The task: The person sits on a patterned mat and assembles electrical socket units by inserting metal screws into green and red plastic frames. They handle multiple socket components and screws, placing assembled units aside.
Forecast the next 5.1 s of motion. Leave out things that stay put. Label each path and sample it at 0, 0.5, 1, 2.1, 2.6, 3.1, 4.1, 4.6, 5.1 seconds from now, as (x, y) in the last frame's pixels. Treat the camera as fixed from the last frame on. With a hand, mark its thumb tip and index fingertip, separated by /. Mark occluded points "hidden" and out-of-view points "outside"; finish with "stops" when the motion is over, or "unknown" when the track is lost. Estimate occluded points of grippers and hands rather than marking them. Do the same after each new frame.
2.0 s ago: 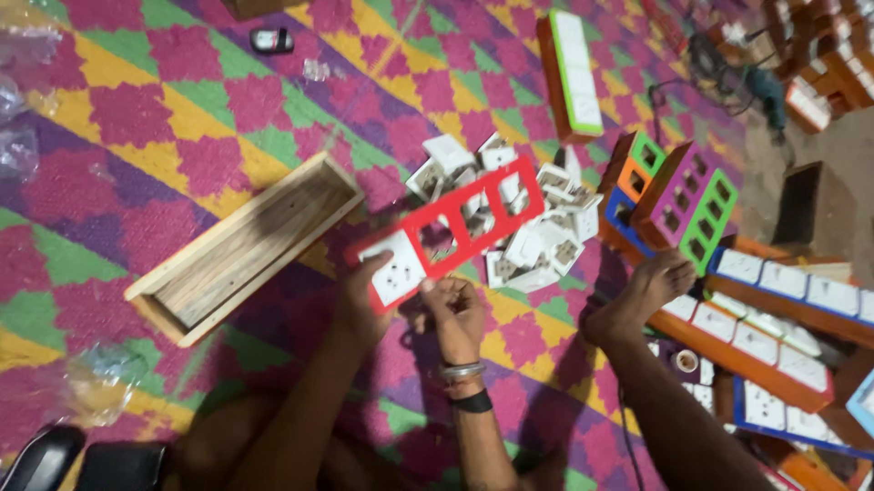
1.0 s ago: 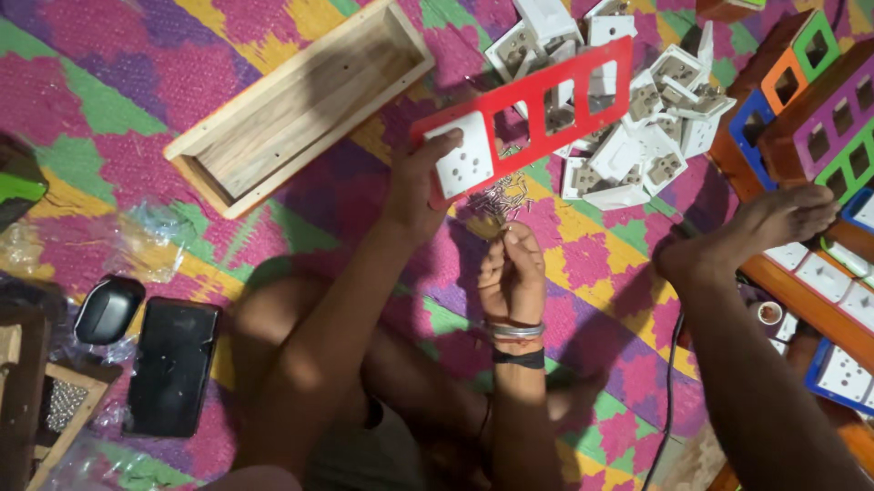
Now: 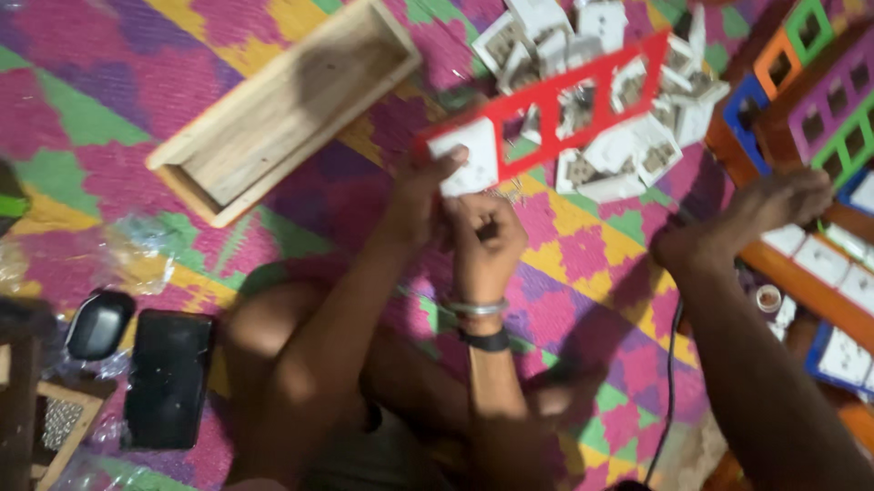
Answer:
red plastic frame with white socket: (546, 117) (501, 90) (554, 134) (526, 132) (571, 163) (567, 147) (566, 124) (461, 59) (478, 65)
left hand: (456, 151)/(464, 132) (409, 124)/(414, 98) (467, 143)/(483, 121) (450, 140)/(462, 115) (454, 132)/(506, 134) (460, 143)/(501, 134) (508, 186)/(523, 154) (426, 126)/(425, 88) (452, 144)/(447, 106)
right hand: (455, 200)/(464, 203) (497, 229)/(507, 230) (535, 209)/(530, 205) (492, 232)/(498, 235) (490, 172)/(485, 164) (492, 167)/(503, 187) (588, 97)/(569, 126) (508, 216)/(508, 213) (484, 190)/(485, 181)

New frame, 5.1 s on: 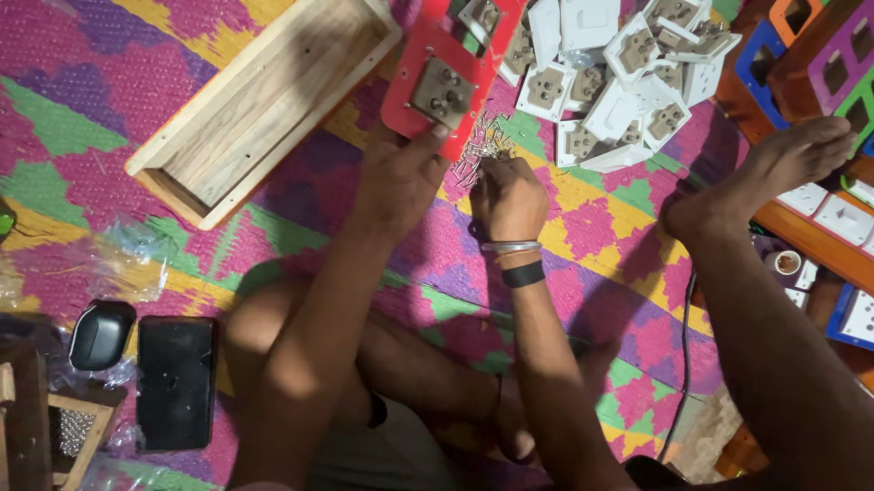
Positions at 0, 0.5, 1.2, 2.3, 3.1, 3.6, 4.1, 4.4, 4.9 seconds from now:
red plastic frame with white socket: (464, 41) (495, 12) (542, 29) (530, 29) (531, 53) (538, 63) (543, 60) (533, 60) (534, 59)
left hand: (442, 131)/(434, 89) (452, 144)/(450, 125) (474, 156)/(487, 127) (472, 157)/(477, 115) (475, 168)/(485, 139) stops
right hand: (483, 176)/(483, 166) (502, 170)/(505, 169) (527, 124)/(521, 125) (508, 159)/(526, 124) (507, 154)/(508, 138) (519, 148)/(520, 141) (524, 143)/(516, 143) (517, 144)/(514, 139) (515, 146)/(518, 141)

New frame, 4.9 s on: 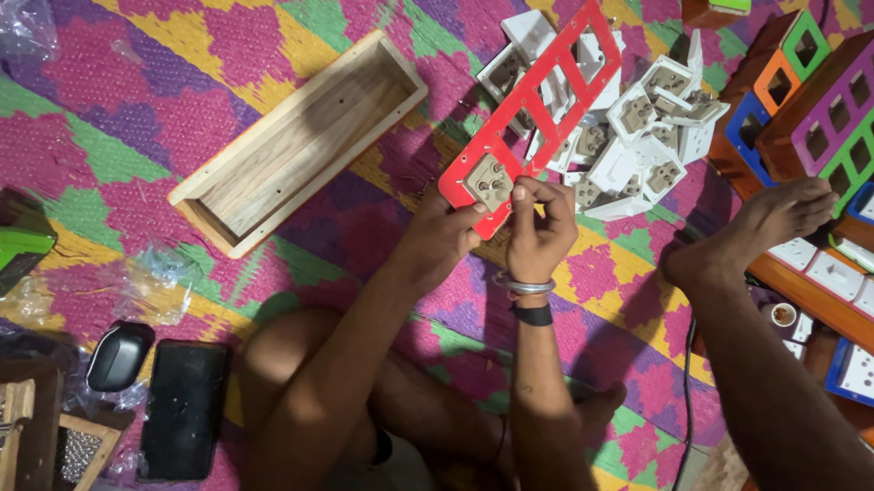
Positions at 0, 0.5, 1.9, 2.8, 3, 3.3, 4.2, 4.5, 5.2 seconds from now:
red plastic frame with white socket: (538, 112) (533, 112) (540, 113) (525, 99) (507, 96) (489, 105) (519, 117) (526, 124) (575, 131)
left hand: (485, 205)/(491, 184) (481, 206)/(487, 173) (485, 206)/(491, 180) (476, 200)/(481, 173) (469, 191)/(467, 161) (461, 185)/(457, 151) (478, 205)/(477, 159) (482, 202)/(486, 162) (503, 227)/(506, 175)
right hand: (521, 187)/(523, 182) (514, 201)/(528, 182) (524, 189)/(525, 184) (537, 214)/(533, 186) (555, 216)/(537, 217) (508, 253)/(516, 254) (517, 218)/(519, 213) (541, 206)/(540, 204) (539, 182)/(540, 180)

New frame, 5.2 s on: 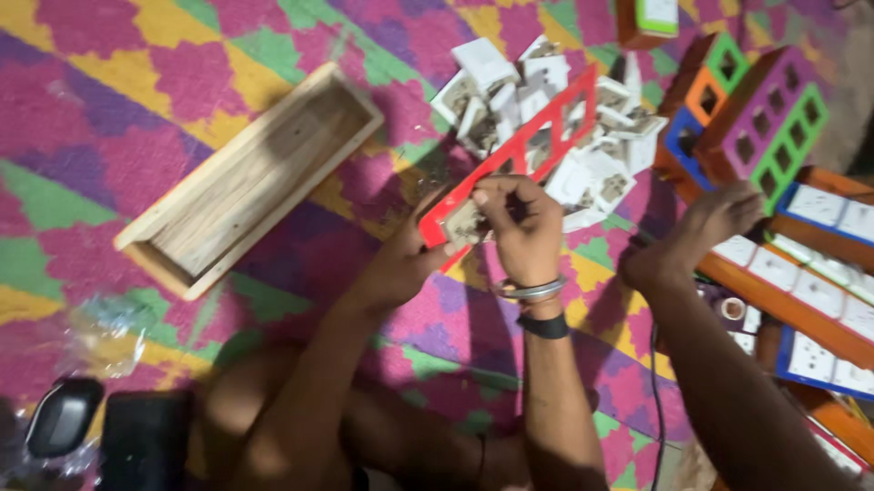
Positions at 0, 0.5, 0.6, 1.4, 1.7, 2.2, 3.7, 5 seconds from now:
red plastic frame with white socket: (519, 157) (506, 170) (508, 164) (508, 170) (530, 162) (522, 172) (417, 133) (519, 125)
left hand: (461, 249)/(461, 200) (447, 250)/(455, 215) (448, 249)/(457, 219) (450, 251)/(463, 227) (474, 248)/(478, 210) (468, 250)/(469, 195) (393, 229)/(392, 199) (445, 226)/(434, 192)
right hand: (492, 205)/(493, 203) (699, 226)/(753, 195) (702, 220)/(751, 192) (733, 192)/(712, 206) (597, 191)/(595, 200) (491, 190)/(498, 207) (657, 192)/(659, 192) (509, 203)/(507, 202)

